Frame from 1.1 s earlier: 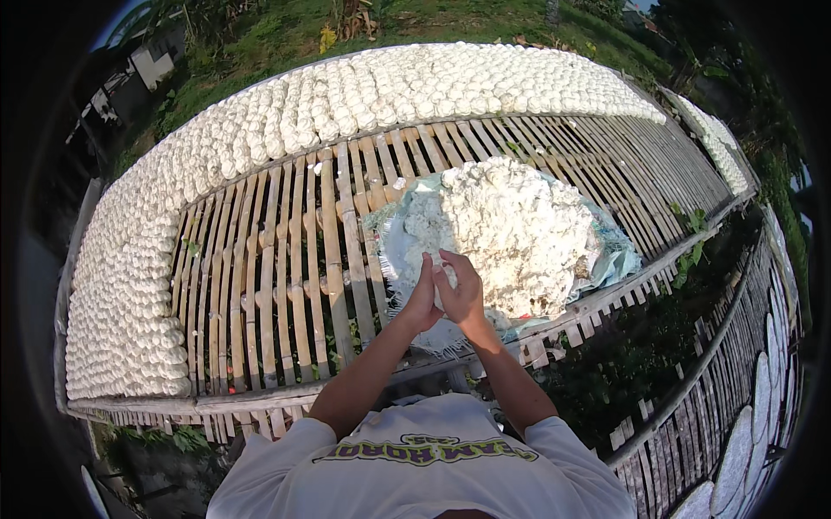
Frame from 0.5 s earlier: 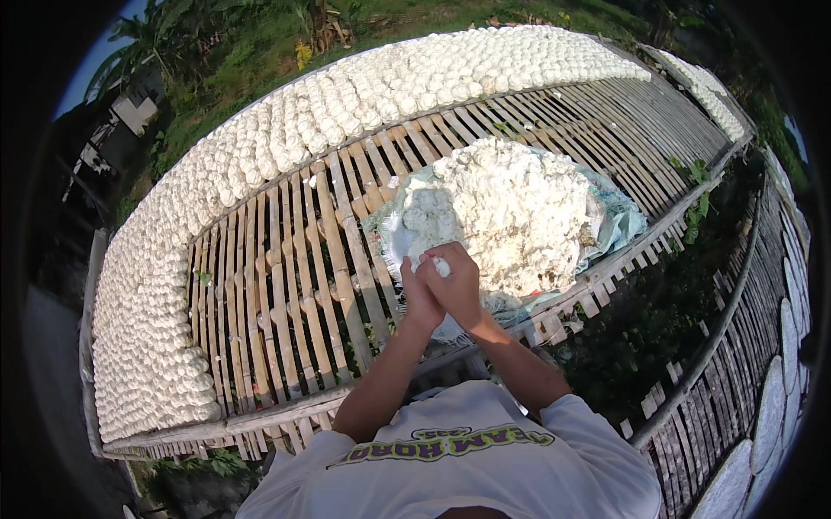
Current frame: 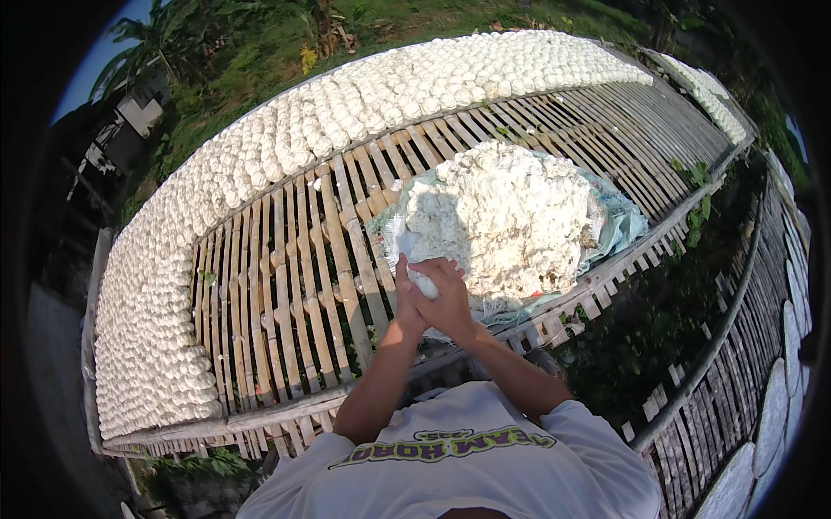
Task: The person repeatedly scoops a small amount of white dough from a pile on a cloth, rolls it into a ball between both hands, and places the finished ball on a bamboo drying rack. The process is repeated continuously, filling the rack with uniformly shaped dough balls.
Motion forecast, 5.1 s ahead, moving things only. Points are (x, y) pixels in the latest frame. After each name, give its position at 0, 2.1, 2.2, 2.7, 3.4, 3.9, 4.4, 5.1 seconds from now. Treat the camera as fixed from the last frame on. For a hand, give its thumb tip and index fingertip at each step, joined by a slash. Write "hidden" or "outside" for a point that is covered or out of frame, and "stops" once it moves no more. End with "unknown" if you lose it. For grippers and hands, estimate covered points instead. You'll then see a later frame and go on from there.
white dough ball: (422, 283) (271, 382) (267, 378) (232, 392) (210, 327) (195, 342) hidden hidden
left hand: (403, 255)/(441, 255) (256, 355)/(277, 344) (252, 361)/(268, 350) (227, 388)/(238, 368) (259, 401)/(250, 399) (259, 405)/(252, 403) (247, 402)/(243, 400) (316, 371)/(310, 366)
right hand: (412, 286)/(413, 263) (259, 381)/(253, 365) (256, 383)/(250, 367) (228, 405)/(215, 383) (206, 331)/(210, 317) (202, 346)/(201, 330) (385, 287)/(392, 279) (486, 221)/(497, 202)

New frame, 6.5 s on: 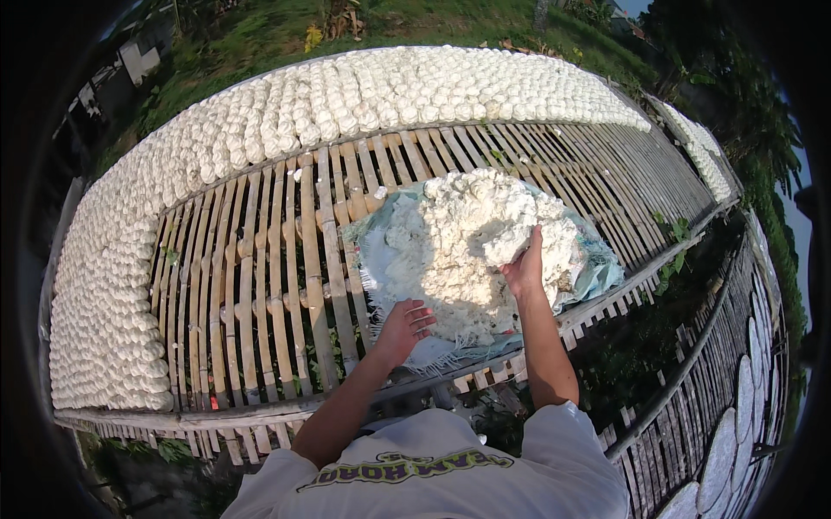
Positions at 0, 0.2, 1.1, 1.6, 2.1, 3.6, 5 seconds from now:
white dough ball: (509, 244) (474, 281) (435, 303) (436, 301) (432, 304) (419, 319) (391, 325)
left hand: (405, 299)/(418, 303) (428, 280)/(449, 281) (409, 287)/(434, 293) (402, 278)/(430, 284) (401, 277)/(435, 287) (392, 292)/(417, 295) (371, 290)/(405, 297)
right hand: (532, 226)/(512, 227) (502, 267)/(480, 258) (423, 293)/(423, 289) (421, 293)/(420, 283) (425, 291)/(424, 287) (407, 308)/(407, 293) (388, 328)/(400, 298)

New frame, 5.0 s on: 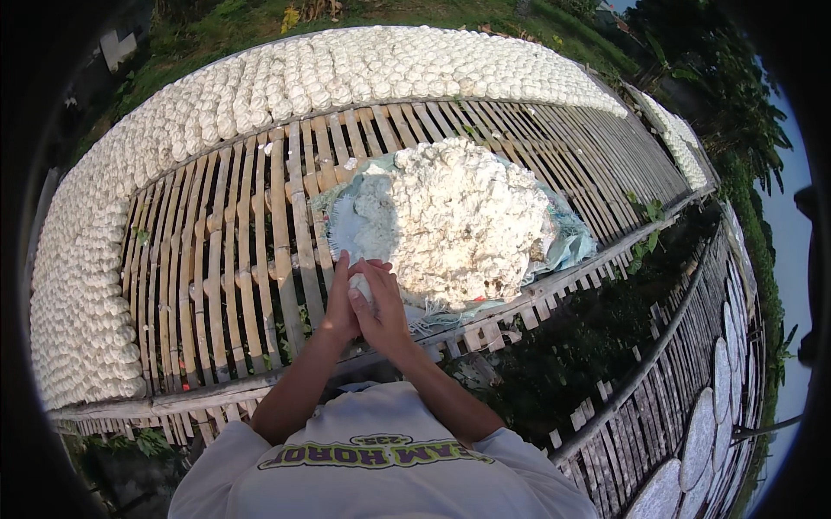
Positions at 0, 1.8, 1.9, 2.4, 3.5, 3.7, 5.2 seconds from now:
white dough ball: (360, 289) (354, 303) (354, 303) (365, 314) (357, 308) (374, 304) (258, 346)
left hand: (339, 254)/(373, 262) (345, 266)/(373, 260) (346, 264)/(378, 262) (346, 263)/(384, 275) (336, 260)/(378, 265) (343, 262)/(369, 266) (232, 316)/(265, 302)
right hand: (356, 292)/(368, 260) (342, 300)/(342, 280) (343, 306)/(339, 284) (352, 314)/(351, 293) (351, 299)/(355, 283) (356, 293)/(358, 280) (241, 345)/(238, 327)

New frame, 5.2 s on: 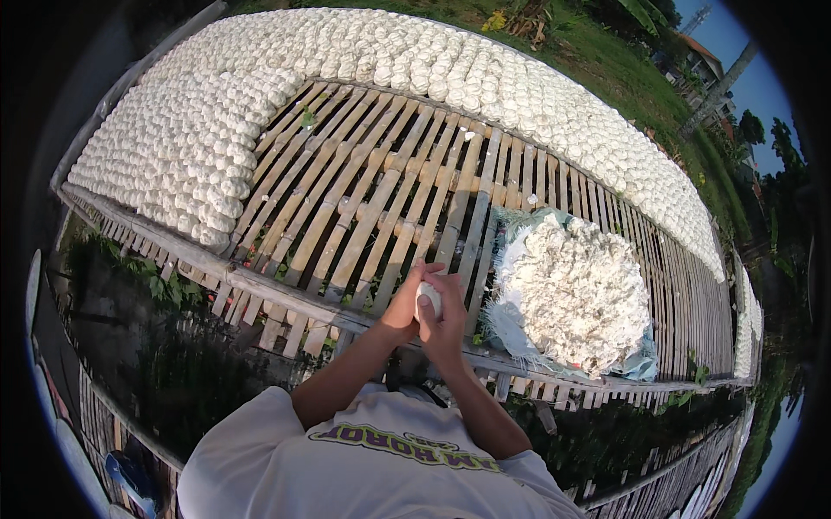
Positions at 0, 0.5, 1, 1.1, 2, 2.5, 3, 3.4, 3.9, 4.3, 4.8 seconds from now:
white dough ball: (428, 301) (311, 270) (280, 256) (281, 246) (274, 237) (291, 226) (262, 227) (250, 206) (266, 154) (249, 130) (248, 138)
left hand: (418, 261)/(444, 267) (326, 234)/(367, 243) (300, 234)/(327, 237) (302, 232)/(329, 235) (291, 218)/(329, 218) (294, 223)/(327, 216) (286, 215)/(326, 208) (251, 228)/(280, 221) (266, 267)/(259, 255) (269, 272)/(262, 260) (265, 264)/(258, 259)
right hand: (424, 292)/(431, 276) (323, 277)/(330, 253) (296, 264)/(298, 253) (291, 257)/(293, 247) (285, 253)/(293, 226) (296, 240)/(303, 221) (276, 245)/(280, 226) (274, 226)/(286, 206) (276, 168)/(286, 160) (256, 144)/(268, 130) (354, 197)/(353, 199)

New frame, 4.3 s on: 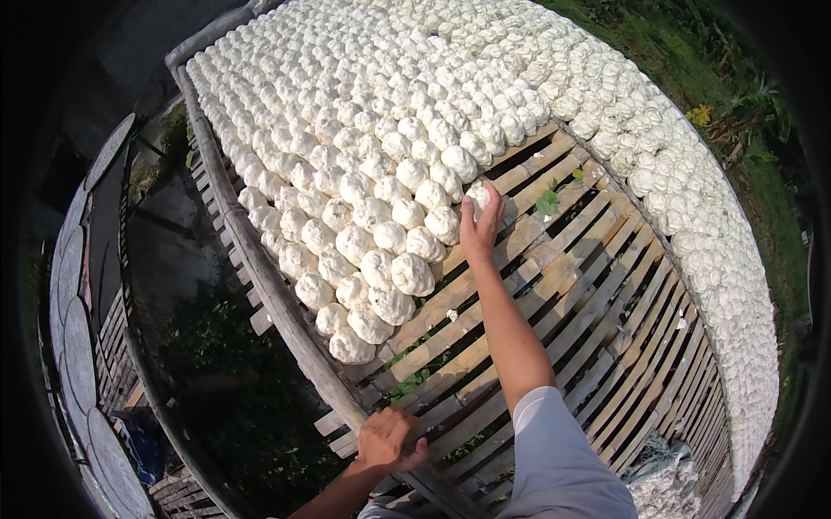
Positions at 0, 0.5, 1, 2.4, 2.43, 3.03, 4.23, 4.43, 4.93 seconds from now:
white dough ball: (479, 201) (473, 217) hidden hidden hidden hidden hidden hidden hidden
left hand: (419, 440)/(416, 424) (416, 420)/(410, 411) (470, 453)/(474, 444) (502, 475)/(503, 466) (502, 475)/(503, 465) (579, 504)/(580, 500) outside outside (622, 518)/(617, 518)
right hand: (465, 199)/(490, 184) (559, 375)/(551, 362) outside (647, 506)/(665, 491) (646, 506)/(664, 491) outside/(672, 513) outside outside outside

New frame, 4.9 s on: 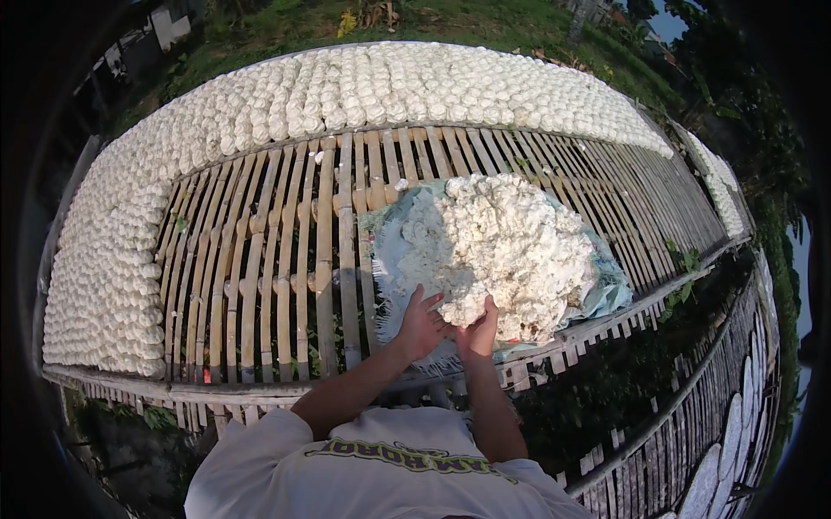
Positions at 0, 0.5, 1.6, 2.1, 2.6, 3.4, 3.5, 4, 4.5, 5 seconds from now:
white dough ball: (464, 305) (422, 313) (433, 313) (427, 301) (433, 294) (437, 291) (428, 291) (418, 307) (339, 340) (245, 359)
left hand: (419, 280)/(439, 285) (412, 291)/(432, 300) (429, 281)/(434, 284) (424, 279)/(437, 277) (424, 269)/(437, 268) (408, 260)/(435, 275) (409, 259)/(439, 273) (405, 274)/(437, 284) (311, 308)/(348, 303) (223, 343)/(247, 333)
right hand: (487, 297)/(475, 286) (415, 308)/(421, 294) (434, 316)/(444, 285) (471, 276)/(480, 260) (443, 290)/(446, 274) (440, 270)/(441, 267) (432, 274)/(433, 270) (417, 300)/(423, 281) (315, 347)/(315, 316) (223, 364)/(219, 346)

